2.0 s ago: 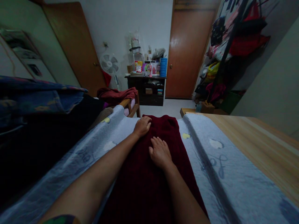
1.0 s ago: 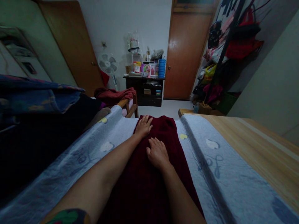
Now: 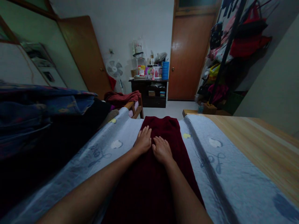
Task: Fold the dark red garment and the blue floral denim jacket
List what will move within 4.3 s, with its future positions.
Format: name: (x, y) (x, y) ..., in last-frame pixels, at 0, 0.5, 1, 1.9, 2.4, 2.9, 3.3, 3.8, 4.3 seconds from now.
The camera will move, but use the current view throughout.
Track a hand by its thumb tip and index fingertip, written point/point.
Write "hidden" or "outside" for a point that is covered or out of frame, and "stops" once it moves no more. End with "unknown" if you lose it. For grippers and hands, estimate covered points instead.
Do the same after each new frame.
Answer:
left hand: (150, 139)/(151, 130) (153, 200)/(151, 174) (154, 205)/(150, 178) outside outside outside outside outside outside
right hand: (153, 145)/(153, 138) (154, 145)/(154, 138) (153, 151)/(154, 141) outside/(157, 202) outside outside outside outside outside

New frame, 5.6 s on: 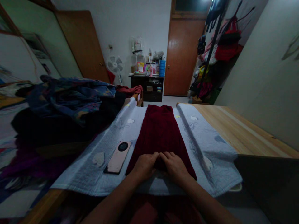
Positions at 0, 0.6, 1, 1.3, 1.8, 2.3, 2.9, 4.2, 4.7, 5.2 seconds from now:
dark red garment: (160, 134) (160, 134) (160, 133) (160, 133) (161, 133) (161, 134) (161, 134) (168, 117) (164, 116) (163, 114)
left hand: (154, 168)/(158, 161) (154, 169)/(157, 161) (155, 167)/(156, 158) (154, 166)/(157, 158) (154, 166)/(158, 159) (153, 169)/(158, 161) (154, 159)/(158, 150) unknown
right hand: (164, 167)/(159, 157) (162, 167)/(157, 159) (163, 165)/(158, 157) (162, 162)/(157, 155) (163, 162)/(157, 155) (163, 163)/(157, 157) (165, 161)/(158, 157) (170, 110)/(166, 109) (166, 102)/(164, 103) (163, 99)/(162, 100)

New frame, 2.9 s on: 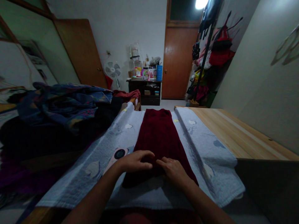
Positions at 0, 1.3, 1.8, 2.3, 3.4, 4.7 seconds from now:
dark red garment: (159, 140) (165, 121) (161, 119) (160, 118) (157, 118) (158, 116)
right hand: (163, 169)/(156, 164) (167, 115)/(163, 114) (163, 107)/(161, 107) (160, 104)/(160, 104) (157, 107)/(159, 103) (153, 116)/(155, 114)

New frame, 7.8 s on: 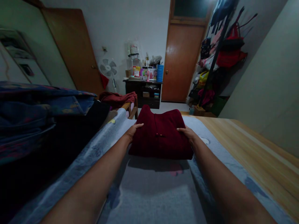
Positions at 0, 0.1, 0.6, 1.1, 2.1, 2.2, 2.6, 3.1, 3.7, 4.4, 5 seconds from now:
dark red garment: (161, 134) (162, 138) (164, 196) outside (161, 221) stops
left hand: (145, 125)/(147, 123) (144, 128)/(146, 124) (131, 174)/(135, 154) (124, 215)/(126, 195) (152, 197)/(152, 178) (151, 197)/(152, 178) (142, 189)/(149, 172) (149, 188)/(153, 174) (147, 174)/(151, 163) (154, 181)/(158, 167) (154, 180)/(158, 167)

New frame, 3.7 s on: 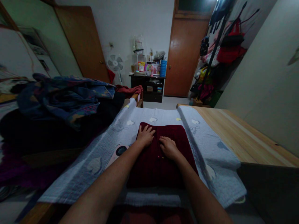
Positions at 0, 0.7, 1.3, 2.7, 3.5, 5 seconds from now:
left hand: (153, 136)/(156, 131) (158, 139)/(160, 133) (158, 139)/(160, 133) (157, 132)/(156, 128) (156, 129)/(154, 124) (163, 156)/(160, 137)
right hand: (161, 145)/(158, 140) (165, 138)/(165, 132) (168, 132)/(170, 129) (157, 151)/(161, 140) (157, 150)/(160, 140) (165, 142)/(166, 137)

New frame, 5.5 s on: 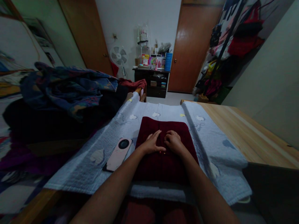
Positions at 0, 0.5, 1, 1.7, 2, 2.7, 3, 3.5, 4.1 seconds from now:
left hand: (165, 150)/(162, 131) (159, 144)/(163, 139) (160, 142)/(160, 140) (160, 143)/(160, 142) (160, 142)/(161, 138) (159, 143)/(162, 135) (159, 142)/(162, 135) (159, 142)/(162, 135) (161, 140)/(162, 134)
right hand: (166, 141)/(165, 141) (172, 146)/(168, 139) (169, 143)/(168, 143) (165, 143)/(165, 142) (165, 141)/(164, 142) (165, 141)/(165, 140) (166, 139)/(165, 139) (165, 139)/(164, 139) (170, 138)/(167, 134)

